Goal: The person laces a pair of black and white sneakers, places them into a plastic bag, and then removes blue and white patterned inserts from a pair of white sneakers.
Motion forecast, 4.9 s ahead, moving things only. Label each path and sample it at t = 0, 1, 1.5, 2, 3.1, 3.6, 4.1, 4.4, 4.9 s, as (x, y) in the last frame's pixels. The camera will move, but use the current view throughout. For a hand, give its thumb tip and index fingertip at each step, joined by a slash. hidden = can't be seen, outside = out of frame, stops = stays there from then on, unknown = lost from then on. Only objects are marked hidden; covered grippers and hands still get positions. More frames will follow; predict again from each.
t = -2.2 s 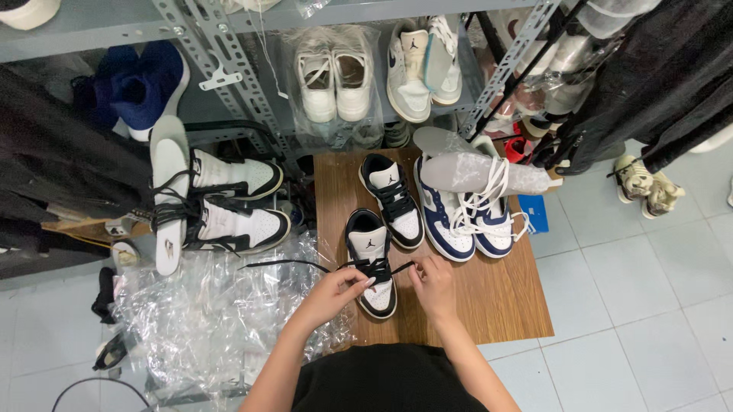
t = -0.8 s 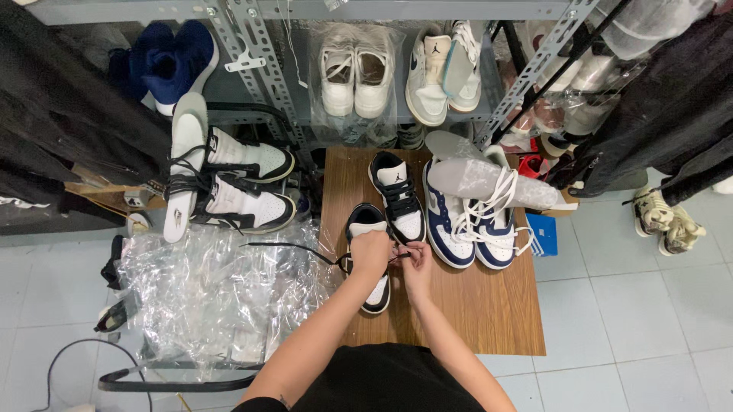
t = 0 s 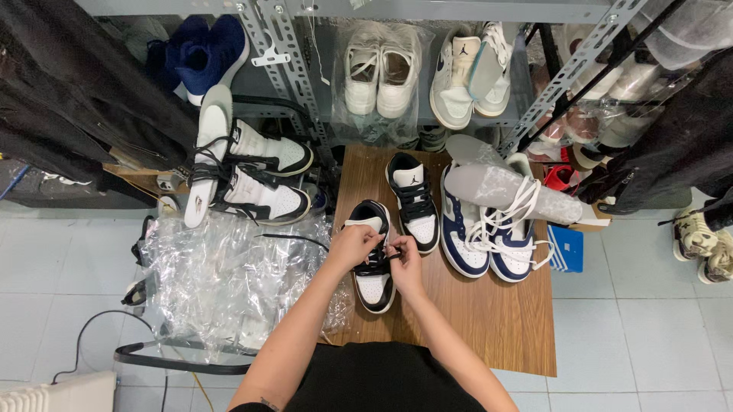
black shoelace: (372, 262) (350, 261) (359, 245) (356, 249) (351, 256) (343, 259) (356, 260) (369, 263) (368, 265)
left hand: (381, 238)/(377, 242) (386, 247)/(389, 246) (252, 209)/(255, 206) (316, 251)/(318, 247) (277, 248)/(273, 234) (243, 256)/(240, 240) (312, 258)/(314, 244) (338, 268)/(345, 251) (358, 275)/(358, 260)
right hand: (389, 247)/(393, 243) (405, 255)/(399, 241) (404, 252)/(402, 239) (384, 249)/(395, 238) (378, 268)/(375, 246) (368, 264)/(371, 257) (386, 260)/(381, 260) (391, 276)/(387, 274) (381, 280)/(375, 276)

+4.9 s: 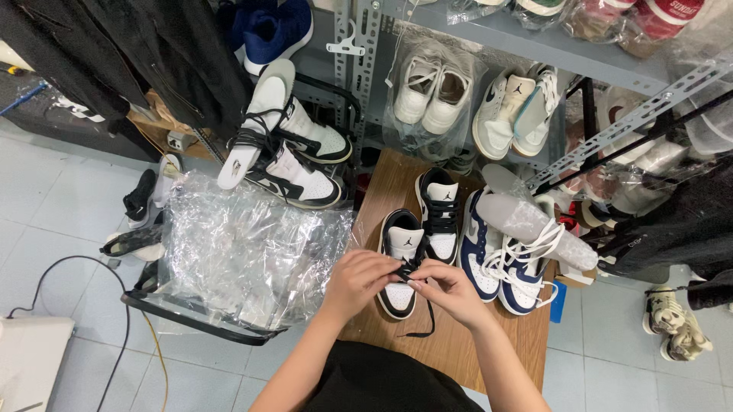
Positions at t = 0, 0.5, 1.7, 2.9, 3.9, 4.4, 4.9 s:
black shoelace: (405, 271) (394, 268) (392, 272) (412, 255) (424, 268) (432, 286) (424, 290)
left hand: (394, 278)/(398, 264) (373, 257)/(373, 249) (381, 255)/(385, 256) (381, 261)/(386, 246) (382, 248)/(384, 244) (418, 275)/(412, 261) (405, 262)/(396, 259)
right hand: (415, 288)/(410, 283) (378, 319)/(372, 310) (395, 257)/(394, 249) (497, 235)/(496, 236) (530, 302)/(526, 300) (489, 329)/(489, 337) (500, 316)/(497, 325)

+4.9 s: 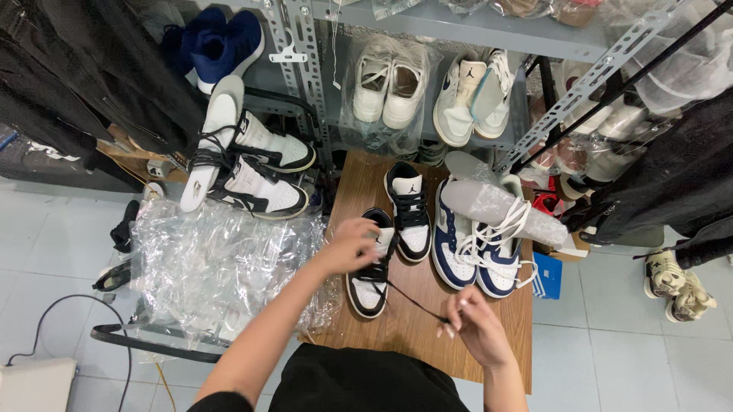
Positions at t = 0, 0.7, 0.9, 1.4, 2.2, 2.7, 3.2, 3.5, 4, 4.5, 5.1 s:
black shoelace: (392, 284) (396, 260) (417, 264) (427, 262) (422, 268) (417, 270) (395, 277) (393, 272) (391, 270) (387, 269) (385, 266)
left hand: (374, 258)/(366, 256) (368, 254)/(372, 240) (413, 269)/(415, 264) (419, 268)/(420, 269) (417, 266)/(412, 273) (411, 272)/(411, 280) (396, 307)/(393, 302) (398, 301)/(393, 294) (396, 246)/(388, 249) (390, 249)/(386, 247) (381, 247)/(381, 247)
right hand: (464, 301)/(462, 310) (516, 268)/(510, 268) (509, 268)/(510, 264) (461, 275)/(477, 253) (459, 277)/(442, 274) (437, 284)/(445, 254) (421, 270)/(421, 262) (412, 258)/(412, 255) (403, 252)/(405, 251) (395, 247)/(398, 246) (398, 246)/(399, 234)

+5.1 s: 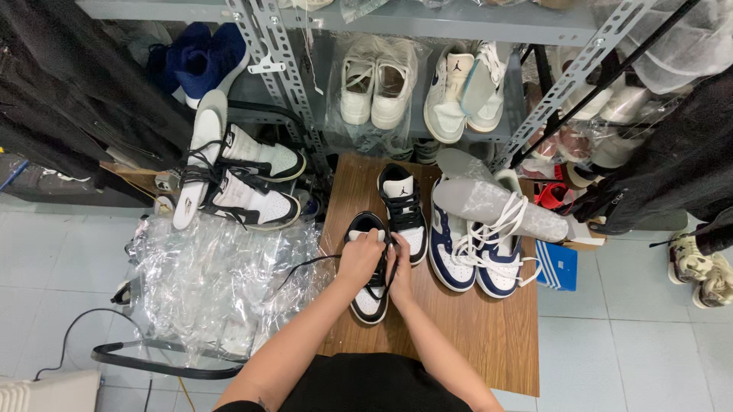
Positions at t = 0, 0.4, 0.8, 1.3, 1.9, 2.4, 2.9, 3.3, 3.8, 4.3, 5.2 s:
black and white low-top sneaker: (368, 268) (365, 267) (364, 265) (361, 265) (362, 267) (352, 268) (350, 264) (348, 265) (358, 267) (373, 270) (352, 273)
black shoelace: (379, 270) (366, 259) (354, 252) (352, 254) (353, 253) (342, 258) (333, 251) (351, 267) (361, 267) (358, 266) (339, 257)
left hand: (374, 251)/(374, 251) (354, 241)/(352, 240) (310, 243)/(305, 244) (310, 248)/(301, 248) (312, 245)/(305, 247) (289, 250)/(282, 255) (273, 236)/(266, 240) (343, 266)/(344, 258) (344, 270)/(340, 257) (322, 262)/(322, 254) (284, 248)/(283, 242)
right hand: (391, 249)/(392, 236) (395, 255)/(389, 245) (392, 256)/(389, 241) (392, 259)/(391, 254) (387, 252)/(387, 245) (378, 259)/(382, 247) (378, 259)/(381, 246) (380, 247)/(382, 241) (432, 288)/(423, 283) (385, 312)/(407, 288) (350, 260)/(353, 261)

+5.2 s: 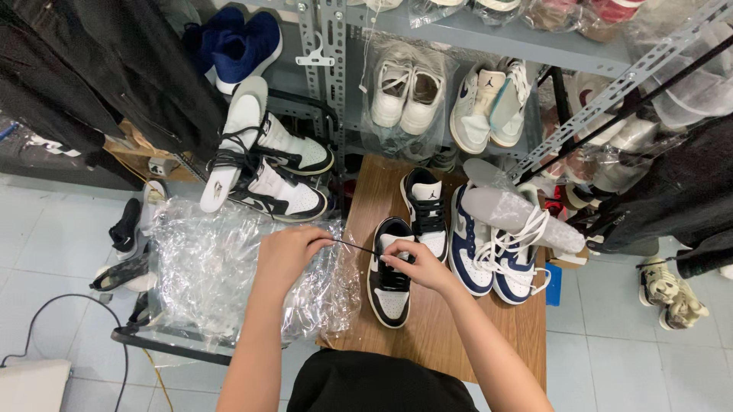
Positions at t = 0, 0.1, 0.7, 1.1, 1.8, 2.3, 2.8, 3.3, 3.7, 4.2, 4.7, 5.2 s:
black shoelace: (379, 256) (378, 259) (381, 259) (387, 266) (383, 266) (386, 267) (384, 267) (382, 265) (375, 266) (374, 267) (386, 273) (383, 274)
left hand: (332, 243)/(328, 237) (333, 244)/(330, 239) (348, 242)/(344, 216) (370, 252)/(372, 236) (353, 248)/(357, 238) (373, 273)/(370, 263) (374, 277)/(369, 265) (355, 247)/(356, 237) (336, 245)/(337, 233) (335, 244)/(334, 231) (368, 256)/(367, 251) (370, 253)/(367, 250)
right hand: (386, 260)/(387, 261) (384, 264)/(383, 264) (391, 258)/(386, 261) (394, 255)/(389, 258) (397, 272)/(393, 271) (399, 269)/(393, 263) (402, 269)/(396, 264) (396, 275)/(389, 268) (381, 275)/(379, 265) (389, 289)/(392, 282) (372, 301)/(371, 291) (382, 252)/(387, 256)

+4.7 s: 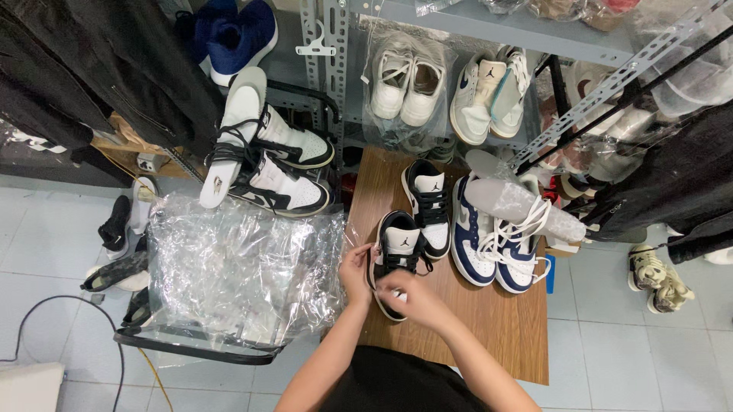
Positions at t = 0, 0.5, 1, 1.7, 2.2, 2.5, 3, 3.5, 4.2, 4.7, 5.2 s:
black and white low-top sneaker: (395, 264) (396, 267) (397, 266) (398, 268) (406, 266) (404, 267) (407, 269) stops
black shoelace: (391, 267) (387, 268) (388, 266) (393, 269) (404, 265) (407, 252) (416, 254) (424, 278) (422, 261) (433, 257) (436, 259)
left hand: (371, 250)/(369, 245) (373, 247)/(370, 244) (378, 252)/(371, 251) (376, 250)/(376, 233) (388, 252)/(388, 240) (376, 256)/(379, 245) (383, 259)/(384, 247) (425, 266)/(429, 248) (351, 233)/(348, 226) (423, 258)/(420, 253) (428, 263)/(423, 256)
right hand: (380, 296)/(378, 286) (386, 246)/(391, 250) (393, 254)/(392, 247) (389, 251)/(389, 250) (403, 244)/(405, 244) (453, 214)/(452, 215) (503, 227)/(499, 229) (422, 329)/(424, 330) (504, 257)/(496, 257) (498, 255)/(499, 248) (478, 261)/(482, 249)

